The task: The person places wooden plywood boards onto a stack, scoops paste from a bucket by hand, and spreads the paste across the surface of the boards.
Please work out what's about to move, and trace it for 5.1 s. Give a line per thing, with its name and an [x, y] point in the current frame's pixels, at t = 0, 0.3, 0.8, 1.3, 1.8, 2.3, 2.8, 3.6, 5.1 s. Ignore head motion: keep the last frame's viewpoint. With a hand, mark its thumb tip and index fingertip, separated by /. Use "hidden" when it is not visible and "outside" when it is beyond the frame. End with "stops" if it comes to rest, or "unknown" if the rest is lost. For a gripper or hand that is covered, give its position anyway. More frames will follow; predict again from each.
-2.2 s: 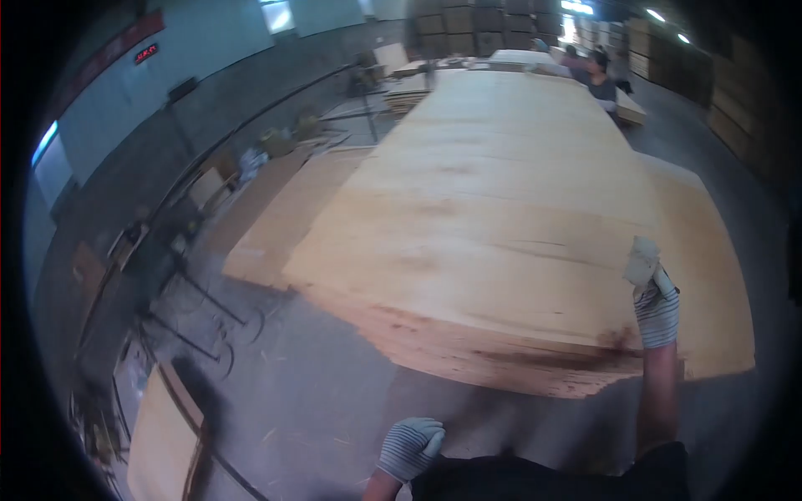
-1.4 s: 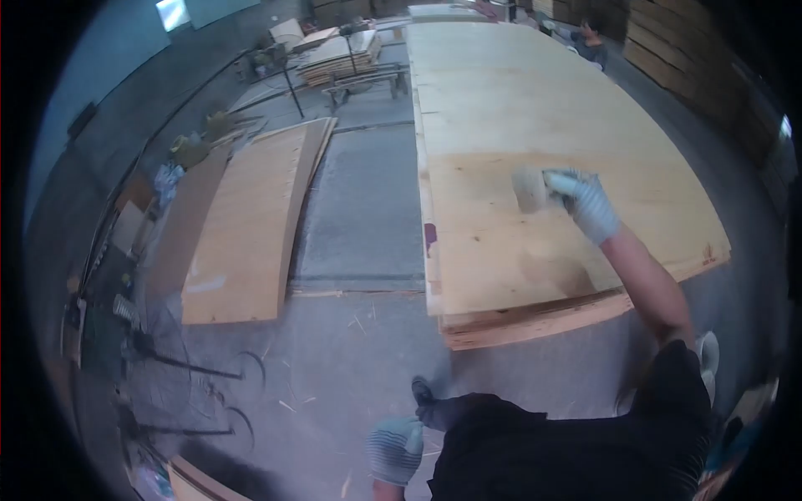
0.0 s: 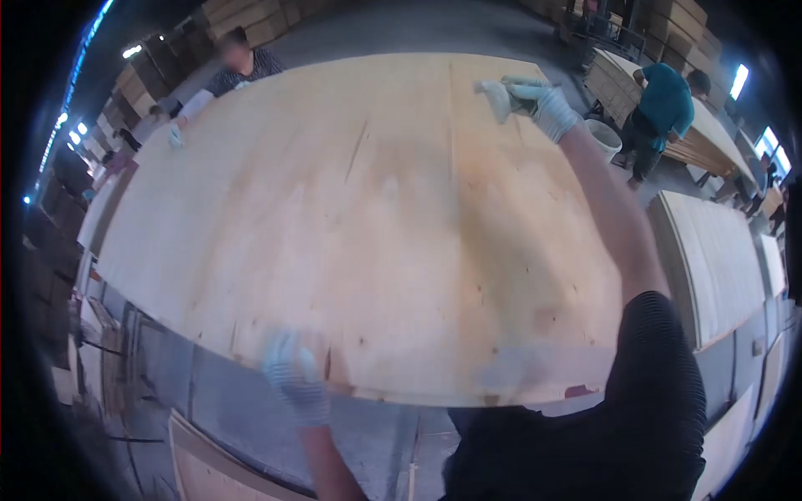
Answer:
putty scraper: [505, 98] [455, 134] [471, 305] [386, 350] [278, 358] [211, 320] [213, 152] [175, 267] [130, 179]
left hand: [309, 354]/[299, 337] [292, 316]/[283, 299] [307, 340]/[295, 319] [303, 382]/[294, 358] [161, 298]/[163, 289] [145, 269]/[148, 264] [145, 270]/[147, 264] [141, 254]/[144, 249] [102, 237]/[101, 237]
right hand: [510, 93]/[500, 84] [451, 126]/[446, 119] [467, 308]/[465, 302] [378, 341]/[378, 327] [279, 362]/[279, 349] [208, 325]/[213, 318] [209, 146]/[216, 141] [175, 258]/[177, 254] [126, 173]/[133, 168]

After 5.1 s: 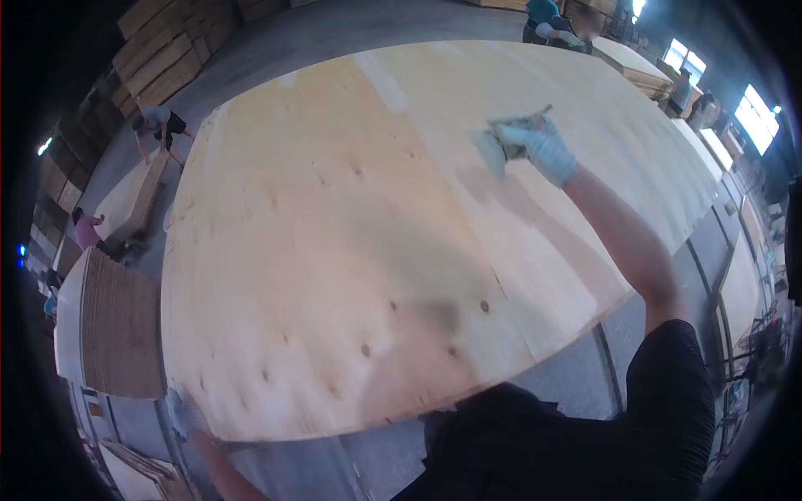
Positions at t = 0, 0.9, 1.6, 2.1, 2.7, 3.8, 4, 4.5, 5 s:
putty scraper: [500, 147] [431, 344] [324, 345] [238, 407] [166, 196] [178, 446] [153, 437] [155, 416] [156, 251]
left hand: [180, 388]/[170, 388] [162, 379]/[161, 379] [167, 386]/[159, 384] [162, 393]/[154, 380] [168, 393]/[161, 374] [174, 433]/[159, 409] [174, 438]/[160, 412] [156, 384]/[160, 380] [162, 276]/[167, 277]
right hand: [502, 128]/[493, 123] [434, 329]/[430, 319] [318, 338]/[317, 318] [238, 408]/[237, 398] [162, 197]/[165, 190] [178, 450]/[177, 442] [153, 439]/[151, 429] [154, 415]/[157, 411] [154, 249]/[162, 246]

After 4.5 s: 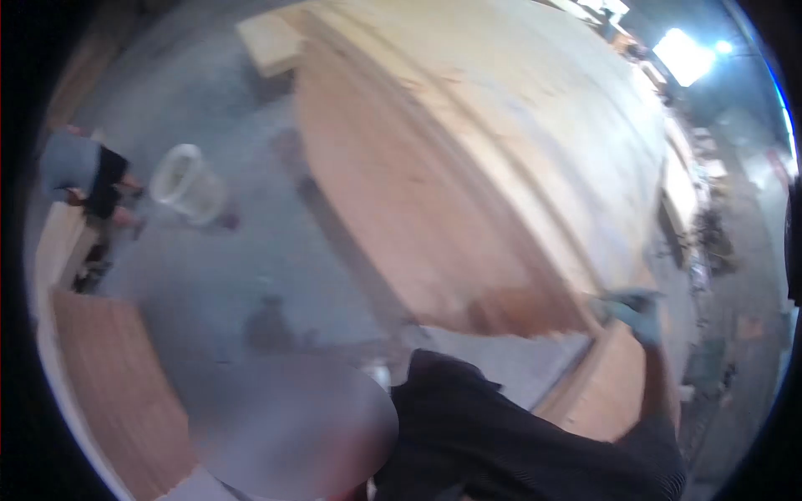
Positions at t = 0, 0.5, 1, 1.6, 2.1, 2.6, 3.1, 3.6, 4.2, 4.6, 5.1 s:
putty scraper: [609, 304] [280, 144] [214, 50] [236, 16] outside [255, 11] [290, 21] [276, 8] [280, 6] [302, 1] outside
left hand: [389, 376]/[387, 363] [232, 217]/[237, 220] [182, 185]/[184, 195] [179, 62]/[179, 71] [191, 41]/[189, 49] outside [302, 4]/[307, 2] [300, 6]/[306, 4] [312, 5]/[318, 3] [311, 4]/[317, 5] outside
right hand: [609, 305]/[608, 294] [282, 136]/[288, 135] [216, 44]/[219, 46] [239, 14]/[241, 14] outside [258, 10]/[260, 12] [290, 19]/[292, 21] [274, 9]/[277, 9] [279, 6]/[281, 7] [301, 2]/[303, 2] outside

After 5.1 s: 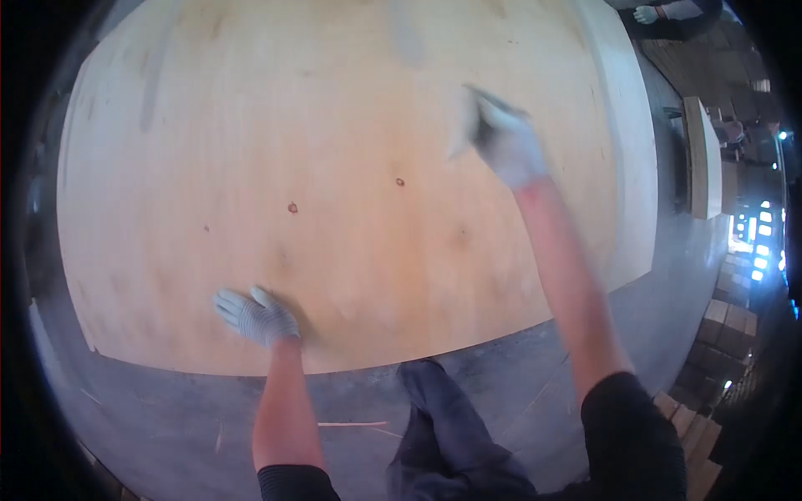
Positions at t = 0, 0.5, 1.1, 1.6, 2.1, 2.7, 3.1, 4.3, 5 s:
putty scraper: [469, 121] [429, 306] [435, 180] [209, 269] [143, 149] [189, 383] [105, 349] [98, 366] hidden
left hand: [253, 286]/[221, 292] [255, 289]/[223, 292] [152, 279]/[134, 272] [156, 279]/[138, 269] [104, 275]/[92, 276] [106, 279]/[94, 274] [78, 299]/[82, 304] [104, 363]/[112, 365] unknown
right hand: [469, 110]/[456, 98] [430, 308]/[417, 298] [439, 179]/[443, 166] [212, 267]/[207, 255] [141, 138]/[147, 131] [190, 378]/[181, 370] [106, 350]/[104, 342] [101, 369]/[95, 361] unknown

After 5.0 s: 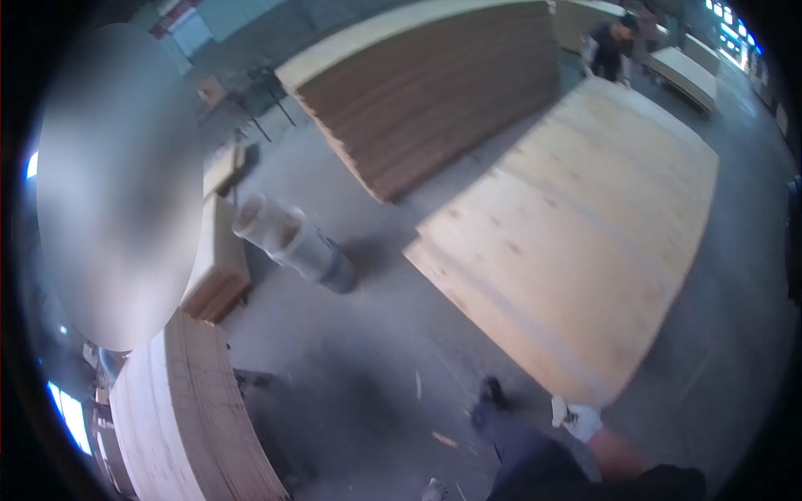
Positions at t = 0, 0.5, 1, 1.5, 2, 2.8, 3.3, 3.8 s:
putty scraper: [561, 412] [475, 286] [389, 341] [436, 263] [435, 231] [263, 54] [310, 104] [362, 106]
large plywood board: [595, 213] [595, 213] [524, 176] [505, 106] [465, 85] [328, 4] [295, 39] [323, 30]
left hand: [432, 468]/[435, 473] [388, 279]/[380, 281] [402, 266]/[404, 267] [364, 158]/[363, 159] [358, 149]/[354, 158] [327, 112]/[331, 119] [292, 101]/[298, 108] [307, 91]/[298, 84]
right hand: [570, 406]/[565, 401] [484, 280]/[474, 281] [403, 338]/[405, 340] [438, 270]/[443, 267] [463, 222]/[469, 228] [260, 56]/[265, 52] [310, 102]/[314, 101] [364, 102]/[365, 105]

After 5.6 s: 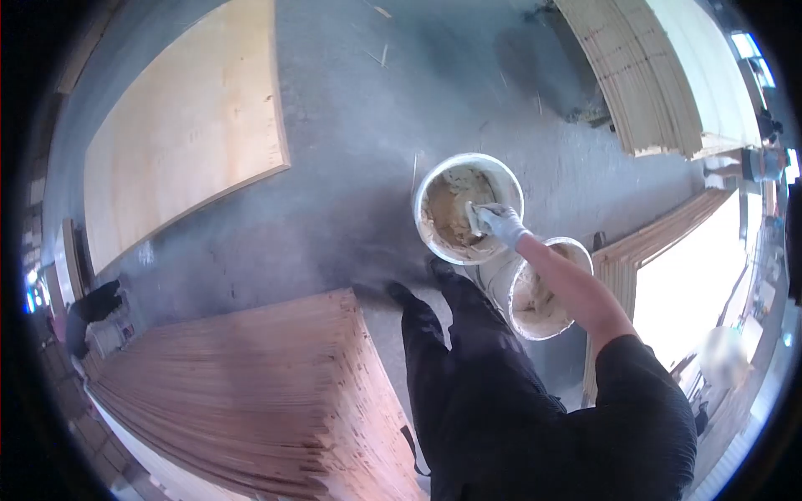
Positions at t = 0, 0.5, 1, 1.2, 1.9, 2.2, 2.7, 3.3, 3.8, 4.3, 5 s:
putty scraper: [476, 218] [485, 217] [494, 215] [498, 215] outside outside outside outside outside outside outside

